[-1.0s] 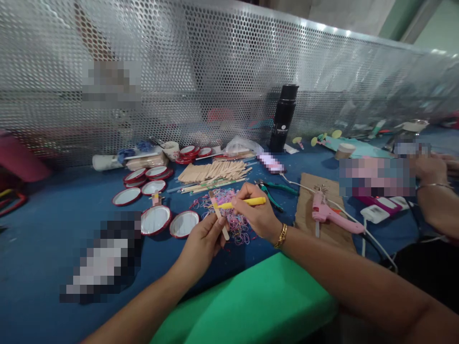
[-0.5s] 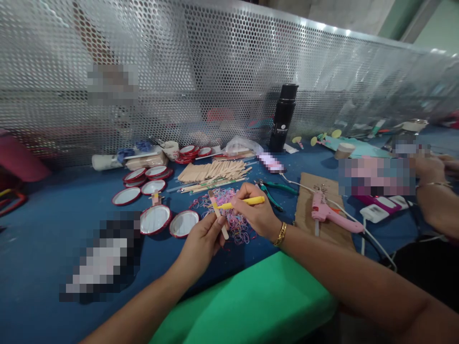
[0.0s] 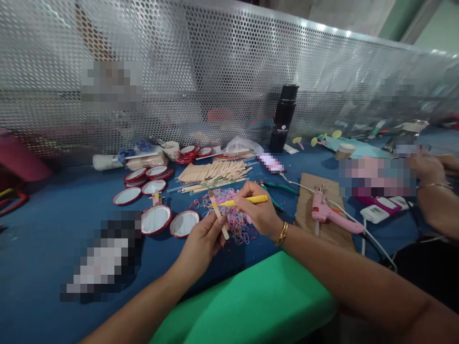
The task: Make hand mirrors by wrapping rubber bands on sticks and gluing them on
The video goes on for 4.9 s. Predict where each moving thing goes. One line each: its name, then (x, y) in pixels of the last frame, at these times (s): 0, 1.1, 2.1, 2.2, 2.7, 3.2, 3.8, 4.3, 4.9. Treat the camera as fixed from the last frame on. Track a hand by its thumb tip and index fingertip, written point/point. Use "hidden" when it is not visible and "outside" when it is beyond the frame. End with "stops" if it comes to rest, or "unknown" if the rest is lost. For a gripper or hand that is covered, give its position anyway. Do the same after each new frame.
right hand: (234, 198)/(242, 203) (231, 201)/(240, 206) (231, 200)/(240, 205) (232, 200)/(240, 205) (232, 200)/(239, 204) (233, 200)/(240, 204) (235, 194)/(237, 195) (235, 191)/(235, 197) (234, 190)/(235, 198)

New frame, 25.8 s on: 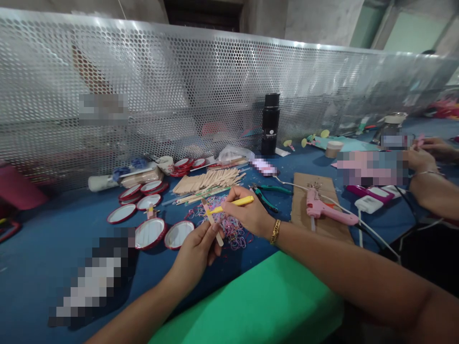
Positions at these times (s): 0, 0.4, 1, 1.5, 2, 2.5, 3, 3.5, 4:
right hand: (222, 205)/(230, 208) (223, 205)/(231, 207) (223, 206)/(230, 208) (224, 204)/(231, 207) (223, 205)/(230, 207) (225, 203)/(231, 206) (223, 203)/(231, 206) (225, 202)/(231, 205) (226, 196)/(230, 201)

